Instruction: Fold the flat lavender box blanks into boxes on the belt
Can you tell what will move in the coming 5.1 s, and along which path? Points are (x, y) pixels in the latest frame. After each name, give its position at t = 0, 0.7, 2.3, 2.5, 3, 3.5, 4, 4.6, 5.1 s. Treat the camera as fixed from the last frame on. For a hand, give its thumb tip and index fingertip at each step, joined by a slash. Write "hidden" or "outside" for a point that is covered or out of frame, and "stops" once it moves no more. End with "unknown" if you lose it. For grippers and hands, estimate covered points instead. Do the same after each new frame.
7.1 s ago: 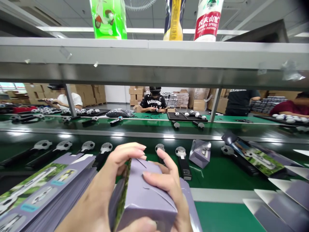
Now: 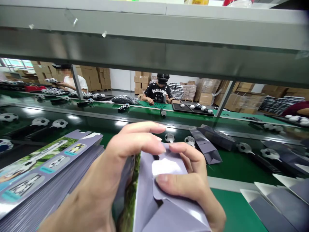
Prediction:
lavender printed box: (162, 193) (170, 132) stops
lavender printed box: hidden (171, 200) hidden (175, 176) (155, 179) (151, 178) (194, 141) stops
lavender printed box: hidden hidden hidden hidden hidden hidden (171, 199) (170, 174) (185, 163)
right hand: (158, 190)/(157, 178) (177, 172)/(179, 163) unknown

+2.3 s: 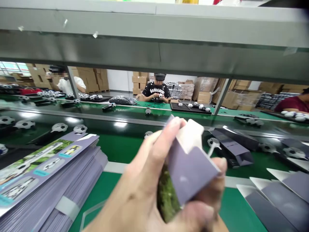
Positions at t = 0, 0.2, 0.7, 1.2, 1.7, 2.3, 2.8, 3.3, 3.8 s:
lavender printed box: hidden (168, 174) (148, 178) (143, 177) (190, 139) stops
lavender printed box: hidden hidden hidden hidden (168, 197) (164, 173) (176, 161) (162, 173) (143, 174)

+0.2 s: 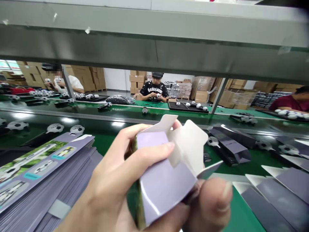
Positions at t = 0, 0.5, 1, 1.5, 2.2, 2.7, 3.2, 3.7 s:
lavender printed box: (167, 174) (146, 178) (141, 178) (188, 139) stops
lavender printed box: hidden hidden hidden (167, 196) (163, 173) (173, 161) (159, 174) (140, 175)
left hand: (171, 192)/(171, 153) (155, 198)/(140, 140) (132, 195)/(128, 123) (153, 185)/(150, 169) (157, 150)/(137, 121) (183, 189)/(176, 138) (164, 208)/(155, 173) unknown

